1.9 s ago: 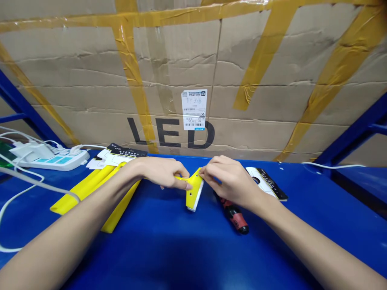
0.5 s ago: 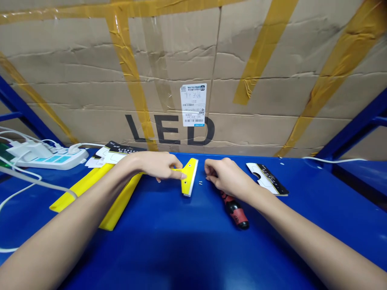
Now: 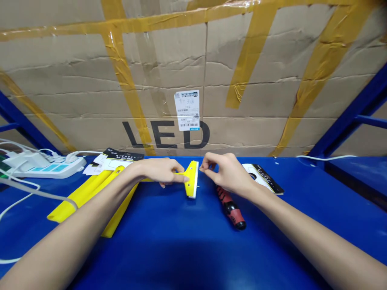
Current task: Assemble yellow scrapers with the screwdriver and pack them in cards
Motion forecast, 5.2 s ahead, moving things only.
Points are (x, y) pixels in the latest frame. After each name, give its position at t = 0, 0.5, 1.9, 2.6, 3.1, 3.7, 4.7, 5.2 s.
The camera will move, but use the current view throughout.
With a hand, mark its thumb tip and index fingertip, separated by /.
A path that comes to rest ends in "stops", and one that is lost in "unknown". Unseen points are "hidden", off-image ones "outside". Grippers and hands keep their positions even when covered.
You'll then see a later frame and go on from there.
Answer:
yellow scraper: (177, 176) (167, 173) (183, 170) (196, 165) (193, 162) (162, 187) (165, 192) (169, 195)
small silver screw: (199, 187) (199, 187) (199, 187) (199, 187) (199, 187) (196, 188) (197, 172) hidden
left hand: (189, 183)/(175, 182) (193, 173)/(179, 176) (198, 177)/(186, 181) (195, 183)/(213, 176) (190, 168)/(212, 166) (178, 174)/(177, 157) (182, 180)/(184, 161) (187, 183)/(187, 164)
right hand: (207, 170)/(205, 172) (199, 176)/(197, 183) (197, 175)/(199, 174) (210, 166)/(213, 168) (213, 154)/(210, 162) (203, 188)/(202, 195) (196, 171)/(199, 172) (200, 172)/(208, 160)

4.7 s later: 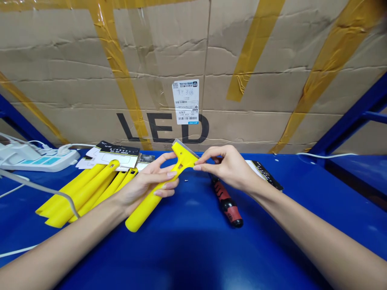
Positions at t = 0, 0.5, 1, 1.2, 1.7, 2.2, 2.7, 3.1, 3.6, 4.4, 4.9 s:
yellow scraper: (160, 188) (164, 191) (154, 183) (152, 183) (159, 192) (169, 200) (169, 204) (168, 197) (172, 201) (169, 202) (168, 200)
red and black screwdriver: (223, 196) (223, 196) (223, 196) (223, 196) (223, 196) (223, 196) (223, 196) (223, 196) (250, 170) (255, 179) (254, 179)
small silver screw: (186, 180) (186, 180) (186, 180) (189, 176) (196, 166) (194, 165) hidden hidden hidden hidden hidden
left hand: (178, 176)/(180, 156) (183, 179)/(184, 160) (168, 164)/(165, 148) (166, 165)/(163, 149) (176, 173)/(175, 156) (188, 186)/(192, 166) (192, 191)/(193, 170) (187, 175)/(184, 157) (190, 181)/(186, 162) (187, 181)/(183, 165) (185, 179)/(182, 162)
right hand: (193, 167)/(196, 168) (198, 168)/(206, 155) (195, 179)/(189, 178) (189, 186)/(182, 184) (203, 167)/(195, 171) (195, 165)/(193, 165) (194, 172)/(199, 156) (206, 166)/(220, 159) (249, 170)/(241, 165) (252, 182)/(249, 177) (253, 186)/(249, 176)

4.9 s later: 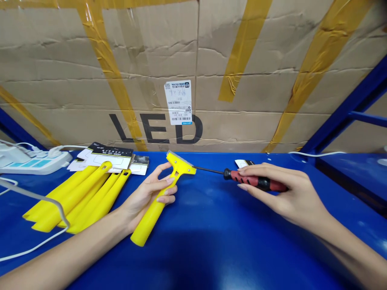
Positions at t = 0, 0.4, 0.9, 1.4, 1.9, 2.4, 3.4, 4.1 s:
yellow scraper: (160, 201) (159, 202) (163, 204) (166, 203) (167, 208) stops
left hand: (176, 179)/(174, 163) (176, 179)/(174, 163) (183, 182)/(177, 167) (187, 182)/(177, 167) stops
right hand: (243, 186)/(239, 176) (243, 187)/(238, 177) (247, 174)/(242, 165) (248, 170)/(245, 164) (254, 165)/(248, 168) (253, 165)/(247, 169) (256, 161)/(252, 170) (255, 162)/(250, 169)

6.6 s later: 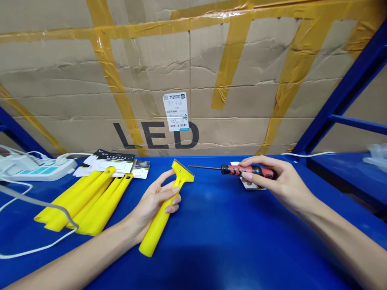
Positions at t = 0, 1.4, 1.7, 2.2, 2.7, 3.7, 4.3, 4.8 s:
red and black screwdriver: (237, 170) (231, 174) (228, 174) (229, 176) (226, 173) (227, 170) (231, 174) (227, 171)
right hand: (242, 174)/(242, 166) (244, 161)/(240, 167) (241, 165)/(237, 164) (241, 165)/(236, 170) (240, 171)/(236, 165) (243, 168)/(239, 164) (247, 161)/(242, 166) (240, 171)/(235, 164)

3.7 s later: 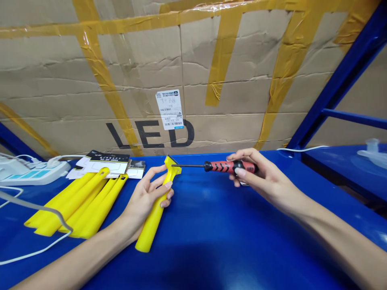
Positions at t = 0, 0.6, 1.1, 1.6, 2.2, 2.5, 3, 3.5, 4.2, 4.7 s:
yellow scraper: (158, 205) (160, 208) (159, 205) (160, 205) (161, 207) (163, 206) (158, 198) (162, 201) (187, 188) (183, 180)
red and black screwdriver: (221, 167) (224, 171) (220, 168) (222, 168) (222, 172) (227, 177) (220, 184) (214, 180) (220, 186) (220, 186)
black and white packaging card: (244, 180) (244, 180) (244, 180) (244, 180) (244, 180) (244, 180) (244, 180) (244, 180) (245, 164) (241, 157)
left hand: (179, 183)/(170, 169) (181, 184)/(172, 171) (182, 181)/(170, 168) (181, 183)/(171, 169) (182, 183)/(173, 170) (182, 183)/(175, 170) (177, 176)/(168, 159) (178, 175)/(167, 156) (205, 163)/(210, 168) (197, 158)/(201, 157)
right hand: (236, 164)/(233, 160) (240, 157)/(236, 162) (233, 167)/(229, 161) (234, 162)/(230, 164) (229, 163)/(222, 168) (227, 185)/(220, 171) (219, 173)/(212, 181) (214, 191)/(207, 184) (250, 173)/(243, 171) (238, 160)/(244, 173)

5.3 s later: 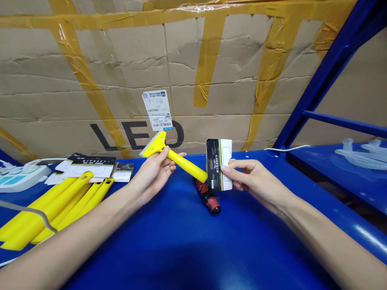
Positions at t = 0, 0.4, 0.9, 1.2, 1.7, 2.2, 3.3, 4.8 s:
yellow scraper: (176, 158) (182, 158) (184, 157) (193, 159) (201, 171) (226, 204) (137, 177) (87, 200)
black and white packaging card: (220, 164) (216, 165) (213, 169) (218, 169) (212, 183) (206, 183) (147, 144) (69, 166)
left hand: (173, 148)/(172, 150) (177, 149)/(177, 150) (175, 150)/(176, 148) (174, 150)/(176, 146) (184, 154)/(180, 156) (199, 169)/(202, 168) (150, 167)/(145, 176) (80, 181)/(71, 184)
right hand: (220, 169)/(226, 181) (213, 172)/(217, 180) (215, 173)/(224, 148) (215, 169)/(219, 153) (212, 181)/(220, 173) (211, 177)/(211, 169) (167, 139)/(172, 136) (114, 164)/(105, 161)

